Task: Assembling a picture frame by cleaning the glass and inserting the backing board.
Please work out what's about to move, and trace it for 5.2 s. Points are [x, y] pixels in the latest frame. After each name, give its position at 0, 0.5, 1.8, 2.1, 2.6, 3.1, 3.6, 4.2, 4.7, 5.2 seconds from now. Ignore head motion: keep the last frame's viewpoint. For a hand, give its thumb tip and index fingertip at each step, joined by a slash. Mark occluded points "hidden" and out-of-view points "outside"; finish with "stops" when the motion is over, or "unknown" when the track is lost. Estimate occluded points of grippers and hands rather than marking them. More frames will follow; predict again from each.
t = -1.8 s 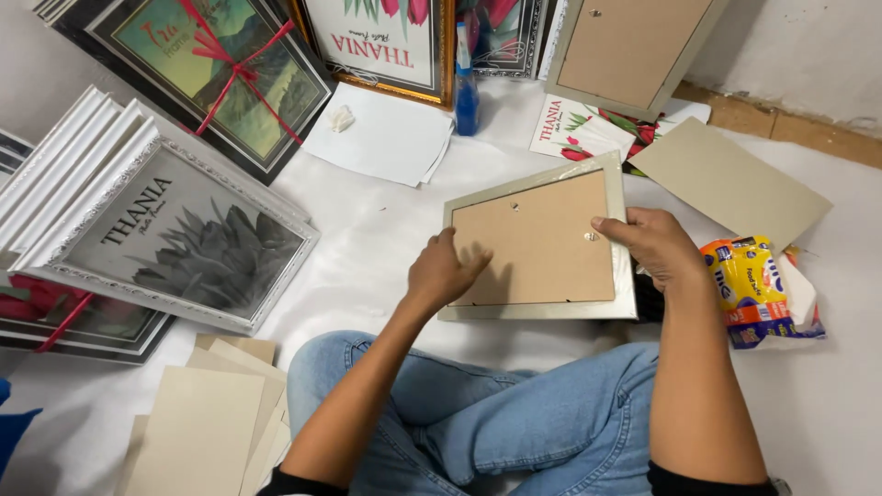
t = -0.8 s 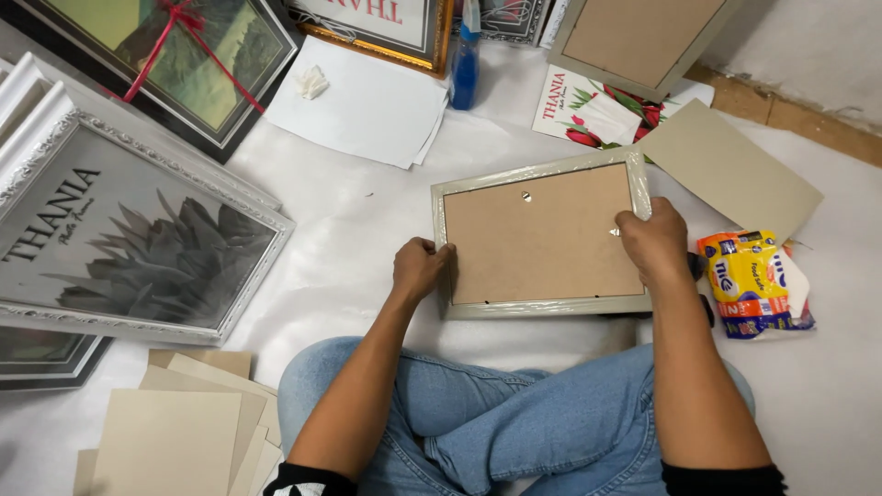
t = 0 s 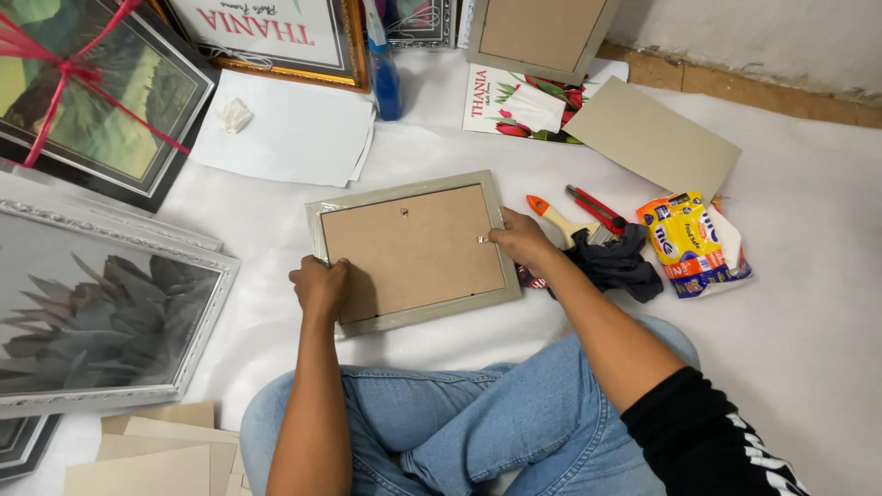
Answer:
white picture frame with brown backing: [411, 252] [416, 247] [410, 246] [407, 246] [397, 243] [411, 244] [419, 244] [414, 248] [417, 247] [450, 225]
paintbrush with orange-tipped handle: [568, 226] [559, 217] [468, 238] [408, 268] [326, 193] [426, 169] [472, 228] [562, 209] [572, 223] [572, 223]
left hand: [347, 265]/[322, 267] [344, 265]/[319, 263] [345, 262]/[310, 251] [346, 268]/[318, 247] [454, 307]/[440, 251] [422, 289]/[413, 247] [389, 254]/[393, 248] [375, 251]/[352, 233] [366, 255]/[324, 256] [390, 241]/[348, 244]
right hand: [490, 238]/[486, 223] [550, 221]/[564, 206] [474, 230]/[470, 222] [428, 267]/[416, 261] [363, 192]/[349, 183] [446, 152]/[448, 157] [492, 215]/[486, 214] [521, 205]/[537, 180] [495, 232]/[511, 225] [526, 196]/[547, 203]

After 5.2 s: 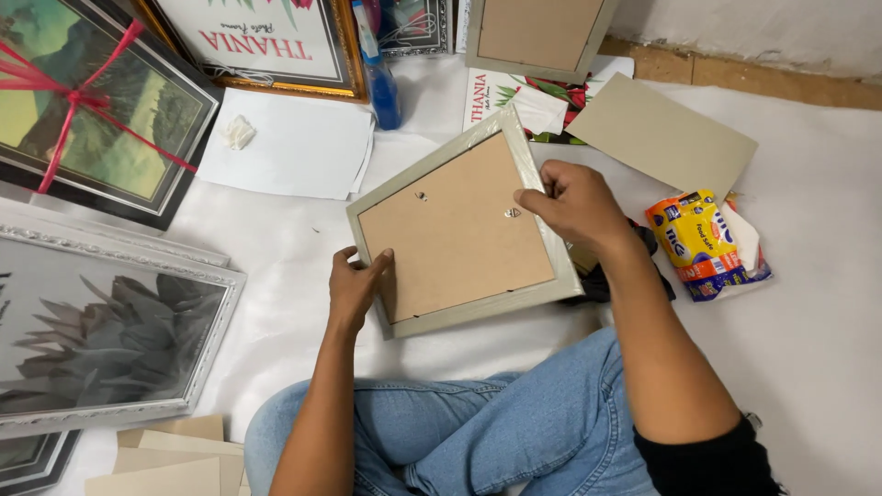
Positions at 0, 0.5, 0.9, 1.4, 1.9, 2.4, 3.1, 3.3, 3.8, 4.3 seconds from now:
white picture frame with brown backing: [452, 231] [459, 239] [485, 207] [464, 237] [438, 235] [393, 235] [387, 235] [384, 243] [381, 236] [376, 234]
paintbrush with orange-tipped handle: [578, 224] [578, 224] [578, 224] [586, 236] [539, 200] [466, 290] [486, 221] [459, 164] [444, 151] [449, 238]
left hand: [393, 250]/[353, 253] [415, 254]/[379, 249] [421, 211]/[408, 177] [447, 248]/[448, 163] [422, 249]/[416, 172] [374, 253]/[362, 172] [376, 249]/[361, 168] [376, 250]/[359, 167] [366, 250]/[350, 170] [360, 251]/[345, 169]
right hand: [527, 200]/[550, 207] [502, 198]/[523, 221] [507, 215]/[495, 219] [526, 224]/[538, 193] [525, 168]/[530, 175] [501, 269]/[474, 263] [509, 170]/[492, 174] [508, 137]/[482, 139] [490, 138]/[471, 142] [457, 230]/[453, 231]

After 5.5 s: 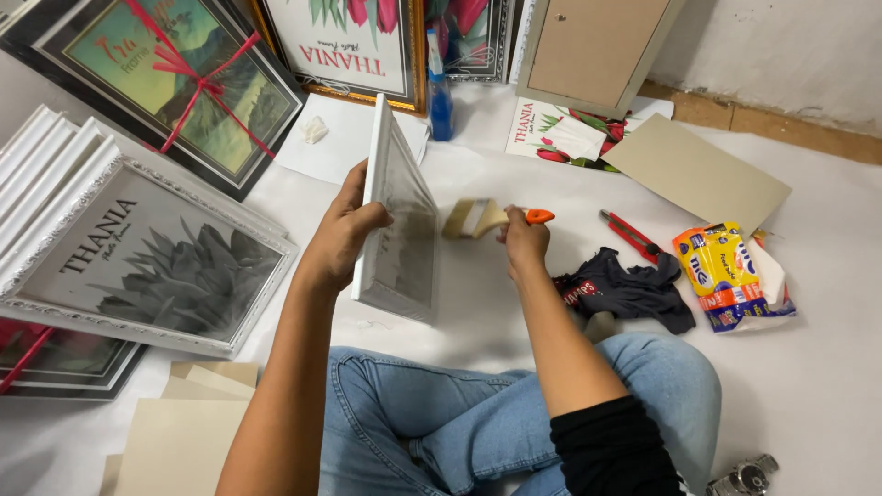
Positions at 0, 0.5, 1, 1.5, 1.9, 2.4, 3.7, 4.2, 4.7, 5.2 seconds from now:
white picture frame with brown backing: [400, 218] [400, 219] [398, 207] [390, 213] [394, 219] [393, 221] [454, 255] [345, 237] [260, 283] [236, 275]
paintbrush with orange-tipped handle: [489, 218] [448, 251] [435, 275] [468, 289] [451, 164] [475, 213] hidden [550, 233] stops
left hand: [380, 221]/[377, 161] [381, 221]/[382, 163] [382, 217]/[379, 161] [366, 222]/[365, 162] [373, 226]/[372, 164] [371, 223]/[369, 162] [465, 371]/[385, 278] [319, 324]/[277, 308] [236, 365]/[196, 365] [257, 330]/[230, 337]
right hand: [510, 209]/[508, 215] [460, 245]/[460, 252] [459, 262]/[450, 263] [496, 272]/[490, 277] [489, 146]/[476, 147] [499, 201]/[494, 209] [457, 261]/[490, 257] [257, 268]/[222, 268] [147, 320]/[116, 335] [115, 294]/[107, 299]

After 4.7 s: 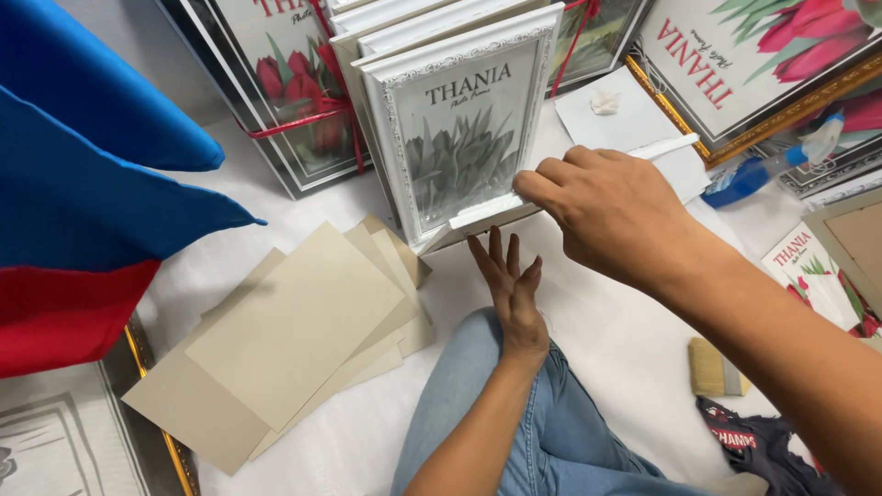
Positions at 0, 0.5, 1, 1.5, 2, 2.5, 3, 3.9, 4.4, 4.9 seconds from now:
white picture frame with brown backing: [531, 204] [502, 175] [485, 147] stops
white picture frame with brown backing: [854, 241] [854, 241] [854, 241] [854, 241] [854, 241] [854, 241] [854, 241] outside [624, 217] [582, 286]
left hand: [532, 271]/[475, 234] [560, 258]/[499, 231] [587, 259]/[531, 231] [593, 265]/[554, 224] [645, 363]/[631, 330] [785, 344]/[810, 327] outside outside outside [649, 226]/[634, 231]
right hand: [564, 196]/[536, 187] [519, 142]/[508, 140] [478, 77]/[456, 47] [528, 203]/[536, 137] [770, 371]/[796, 346] [754, 348]/[799, 337] [756, 349]/[795, 345] outside [708, 369]/[689, 350] [807, 351]/[767, 349]

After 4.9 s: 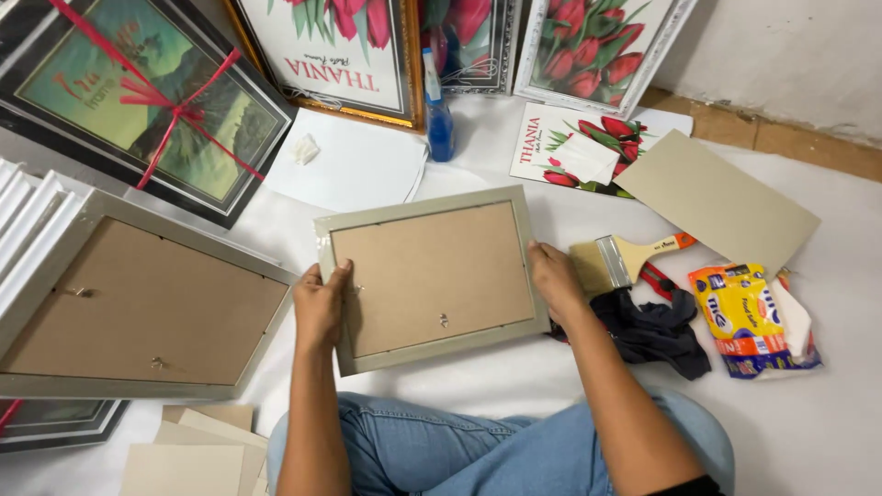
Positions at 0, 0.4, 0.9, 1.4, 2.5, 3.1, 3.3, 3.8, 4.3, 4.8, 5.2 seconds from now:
white picture frame with brown backing: [430, 278] [453, 298] [470, 296] [471, 289] [468, 285] [464, 291] [465, 297] [465, 293] [457, 289] stops
red utility knife: [659, 281] [659, 281] [666, 280] [673, 279] [664, 350] [600, 327] [588, 275] [568, 242] [534, 232] [540, 263] [545, 300]
left hand: [345, 261]/[342, 271] [380, 276]/[361, 281] [382, 273]/[376, 295] [372, 270]/[360, 265] [417, 312]/[385, 288] [413, 307]/[387, 285] [407, 297]/[377, 279] [415, 281]/[374, 254] [432, 295]/[394, 247] [423, 298]/[389, 259] [420, 301]/[387, 261]
right hand: [535, 241]/[524, 254] [532, 279]/[544, 263] [659, 257]/[669, 252] [664, 298]/[690, 285] [666, 353]/[668, 321] [607, 340]/[611, 325] [603, 294]/[612, 287] [580, 253]/[582, 243] [547, 248]/[539, 229] [552, 275]/[544, 259] [559, 313]/[551, 294]

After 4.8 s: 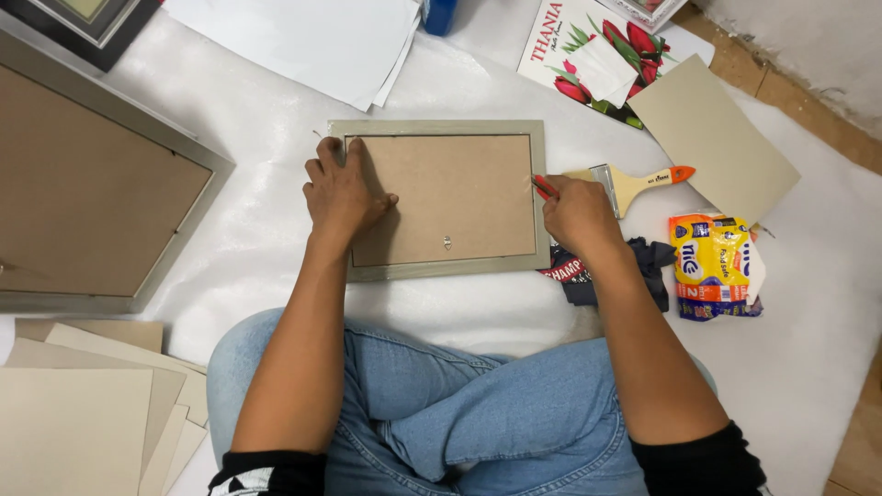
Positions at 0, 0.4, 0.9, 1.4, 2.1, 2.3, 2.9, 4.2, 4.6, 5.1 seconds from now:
white picture frame with brown backing: [441, 198] [435, 201] [445, 201] [428, 186] [430, 192] [436, 194] [436, 195] [432, 189] [432, 190] [443, 191]
red utility knife: [547, 187] [549, 229] [480, 213] [353, 143] [365, 269] [374, 263] [513, 247] [426, 122] [520, 122] [553, 178]
left hand: [393, 202]/[356, 143] [389, 205]/[353, 146] [323, 164]/[321, 141] [331, 200]/[333, 189] [349, 193]/[336, 166] [382, 206]/[356, 143] [387, 216]/[375, 153] [407, 212]/[384, 156] [407, 211]/[382, 155] [359, 182]/[332, 162]
right hand: [554, 204]/[544, 184] [555, 247]/[546, 225] [485, 233]/[476, 204] [352, 168]/[347, 139] [376, 283]/[365, 263] [405, 261]/[379, 256] [549, 248]/[522, 247] [458, 118]/[428, 120] [560, 121]/[530, 120] [547, 197]/[553, 202]

